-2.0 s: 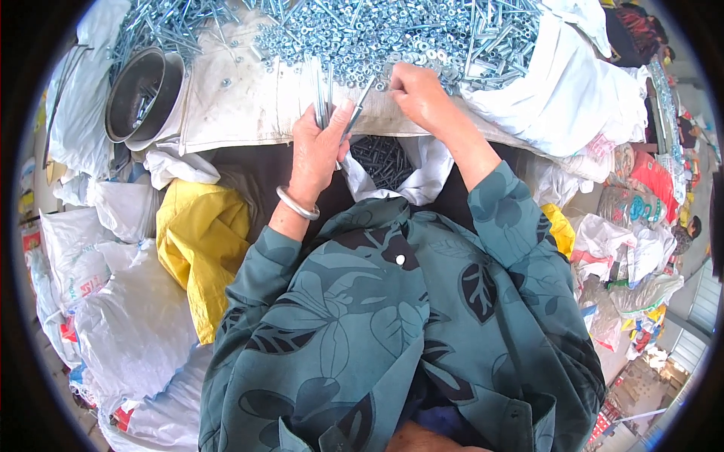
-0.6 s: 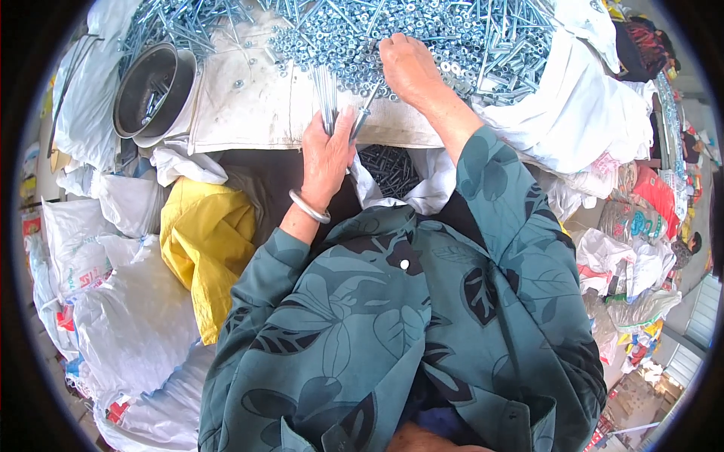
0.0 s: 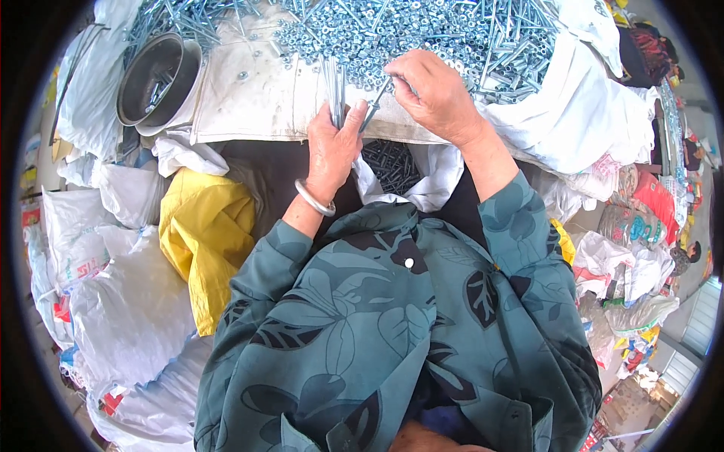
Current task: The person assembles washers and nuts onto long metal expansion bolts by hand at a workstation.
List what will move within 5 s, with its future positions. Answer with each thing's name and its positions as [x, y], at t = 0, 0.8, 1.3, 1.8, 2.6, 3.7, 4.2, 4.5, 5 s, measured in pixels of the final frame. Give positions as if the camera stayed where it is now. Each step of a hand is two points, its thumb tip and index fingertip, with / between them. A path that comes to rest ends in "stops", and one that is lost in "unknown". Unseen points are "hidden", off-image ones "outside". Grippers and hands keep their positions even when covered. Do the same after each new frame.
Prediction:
bunch of long metal bolts: [335, 93] [303, 59] [358, 37] [370, 38] [375, 39] [378, 40] [334, 34] [359, 50] [353, 57]
sleeved expansion bolt: [372, 110] [389, 74] [381, 75] [386, 87] [385, 87] [385, 86] [389, 106] [397, 134] [399, 146]
left hand: [364, 104]/[357, 118] [332, 66]/[335, 81] [386, 60]/[380, 52] [396, 64]/[381, 58] [395, 65]/[378, 60] [396, 63]/[377, 62] [376, 49]/[374, 55] [396, 74]/[390, 82] [395, 82]/[378, 91]
right hand: [401, 84]/[391, 67] [397, 52]/[399, 60] [375, 85]/[376, 78] [426, 58]/[405, 46] [417, 62]/[412, 38] [400, 73]/[393, 73] [389, 93]/[373, 104] [397, 120]/[390, 133] [408, 131]/[390, 142]

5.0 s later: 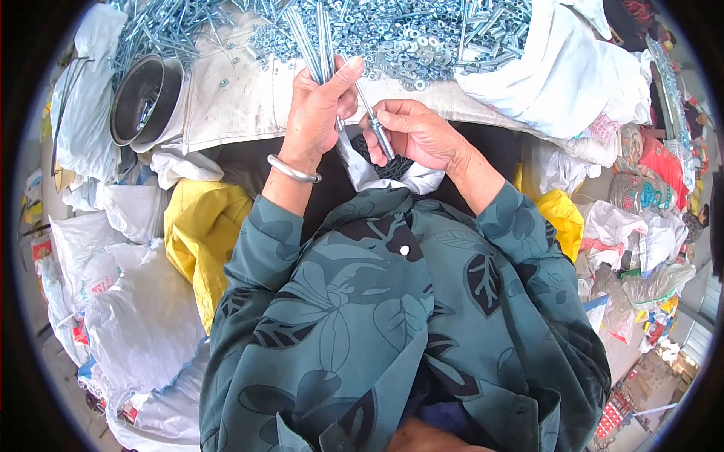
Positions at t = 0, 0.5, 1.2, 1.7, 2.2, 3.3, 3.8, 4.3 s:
bunch of long metal bolts: [316, 47] [336, 62] [352, 74] [373, 77] [357, 96] [344, 97] [312, 98] [299, 98]
sleeved expansion bolt: hidden hidden hidden hidden hidden [391, 109] [351, 100] [339, 90]
left hand: [361, 64]/[346, 76] [365, 80]/[355, 87] [374, 85]/[367, 67] [390, 105]/[382, 113] [365, 110]/[366, 123] [371, 123]/[365, 129] [332, 109]/[335, 116] [323, 108]/[324, 112]
right hand: [383, 111]/[367, 125] [373, 128]/[384, 122] [328, 77]/[328, 68] [422, 18]/[425, 16] [476, 44]/[472, 38] [409, 70]/[403, 74] [419, 85]/[424, 81] [370, 75]/[370, 72]

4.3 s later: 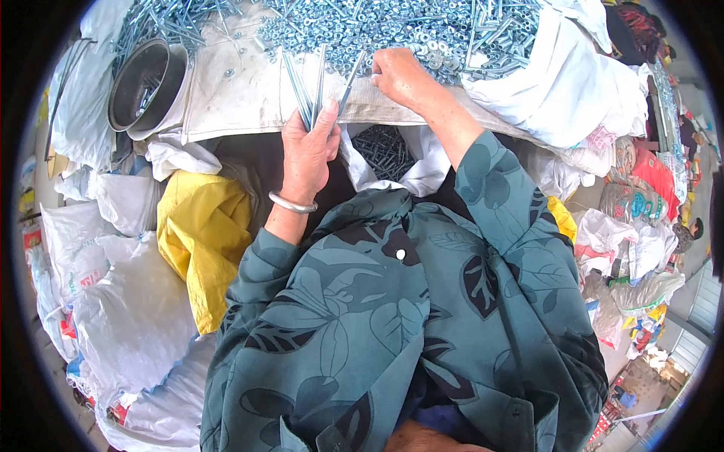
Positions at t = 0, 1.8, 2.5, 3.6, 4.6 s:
bunch of long metal bolts: [308, 93] [298, 98] [295, 99] [297, 100] [282, 71]
sleeved expansion bolt: [348, 88] [336, 95] [332, 92] [337, 93] [383, 53]
left hand: [331, 105]/[332, 109] [321, 108]/[322, 116] [318, 106]/[318, 114] [323, 105]/[321, 116] [307, 82]/[312, 97]
right hand: [377, 76]/[377, 73] [348, 51]/[342, 45] [360, 42]/[355, 38] [362, 46]/[357, 41] [383, 48]/[379, 51]

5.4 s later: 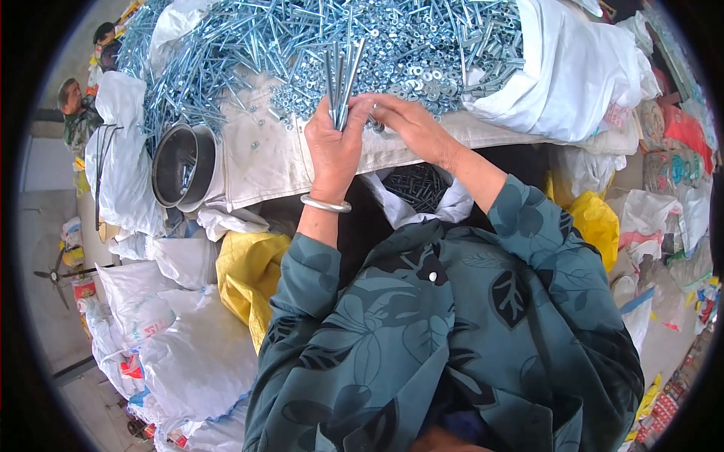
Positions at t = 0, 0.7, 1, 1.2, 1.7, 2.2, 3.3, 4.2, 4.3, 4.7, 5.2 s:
bunch of long metal bolts: [340, 88] [368, 83] [369, 84] [365, 84] [363, 87] [347, 84] [335, 137] [373, 149] [377, 150] [368, 152] [367, 154]
sleeved expansion bolt: [374, 111] [384, 122] [384, 124] [381, 125] [381, 118] [374, 119] hidden hidden hidden hidden hidden
long metal expansion bolt: hidden hidden hidden hidden hidden hidden hidden [421, 149] [424, 152] [417, 151] [414, 162]
short metal sleeve: hidden hidden hidden hidden hidden hidden hidden [463, 94] [457, 106] [459, 114] [438, 144]
left hand: [367, 102]/[358, 102] [387, 99]/[371, 98] [383, 100]/[364, 102] [381, 99]/[362, 104] [382, 99]/[359, 107] [372, 96]/[355, 101] [368, 148]/[363, 158] [403, 170]/[393, 179] [407, 171]/[396, 180] [402, 173]/[389, 182] [400, 177]/[382, 181]
right hand: [377, 110]/[361, 101] [398, 94]/[387, 77] [410, 86]/[396, 75] [382, 114]/[382, 101] [376, 131]/[385, 119] [372, 134]/[386, 125] [479, 86]/[489, 80] [469, 85]/[454, 78] [465, 98]/[451, 89] [463, 106]/[445, 100] [432, 144]/[425, 143]

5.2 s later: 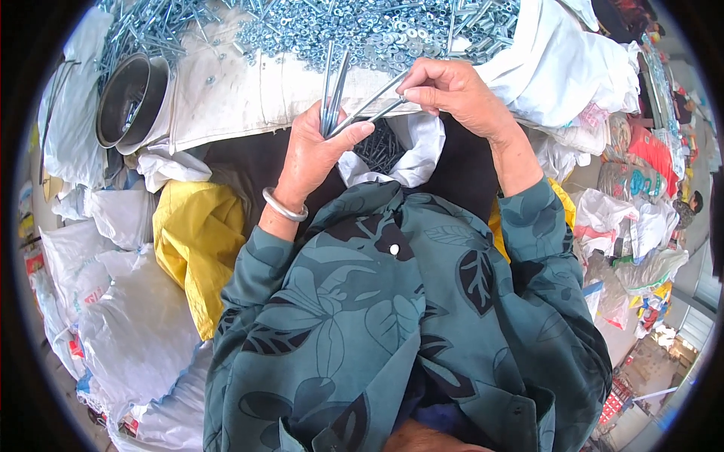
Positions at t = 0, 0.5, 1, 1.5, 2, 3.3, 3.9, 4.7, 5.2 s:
bunch of long metal bolts: [334, 96] [317, 88] [293, 88] [287, 84] [275, 82] [287, 94] [300, 101] [309, 99] [296, 96]
long metal expansion bolt: [385, 111] [362, 101] [341, 95] [333, 91] [317, 86] [327, 92] [344, 99] [351, 107] [336, 98]
short metal sleeve: [414, 96] [383, 75] hidden hidden hidden hidden hidden hidden hidden
left hand: [367, 125]/[345, 128] [341, 102]/[340, 117] [309, 92]/[318, 113] [306, 89]/[314, 109] [295, 88]/[303, 101] [311, 103]/[312, 112] [328, 114]/[325, 122] [335, 109]/[333, 123] [317, 105]/[319, 119]
right hand: [409, 94]/[400, 93] [389, 55]/[372, 45] [404, 72]/[405, 73] [395, 83]/[388, 76] [382, 73]/[378, 65] [360, 74]/[362, 70] [360, 80]/[360, 74] [378, 87]/[373, 80] [348, 47]/[347, 45]

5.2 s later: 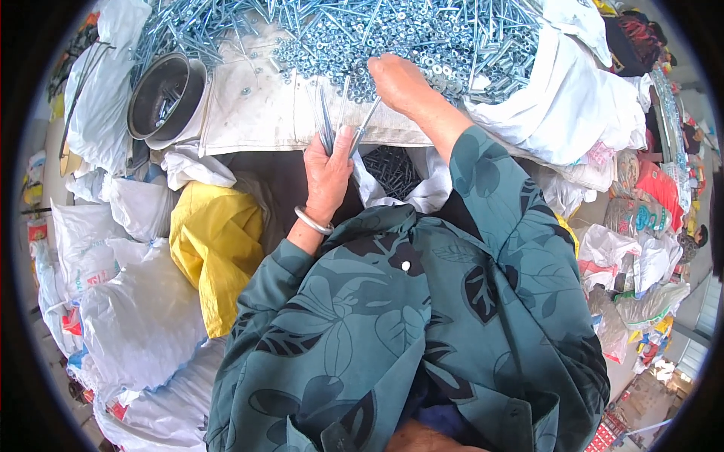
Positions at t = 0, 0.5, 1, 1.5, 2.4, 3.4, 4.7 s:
bunch of long metal bolts: [328, 119] [325, 114] [333, 117] [339, 118] [340, 54] [374, 52] [364, 55]
long metal expansion bolt: [364, 124] [361, 118] [372, 119] [378, 121] [378, 86] [380, 98] [380, 115]
left hand: [346, 129]/[347, 142] [345, 123]/[347, 135] [357, 126]/[354, 133] [365, 130]/[350, 133] [366, 75]/[366, 73] [389, 75]/[379, 68] [386, 77]/[368, 77]
right hand: [377, 75]/[377, 74] [385, 76]/[381, 71] [392, 90]/[387, 90] [396, 93]/[395, 87] [372, 97]/[377, 92] [410, 69]/[395, 59] [372, 115]/[384, 111]

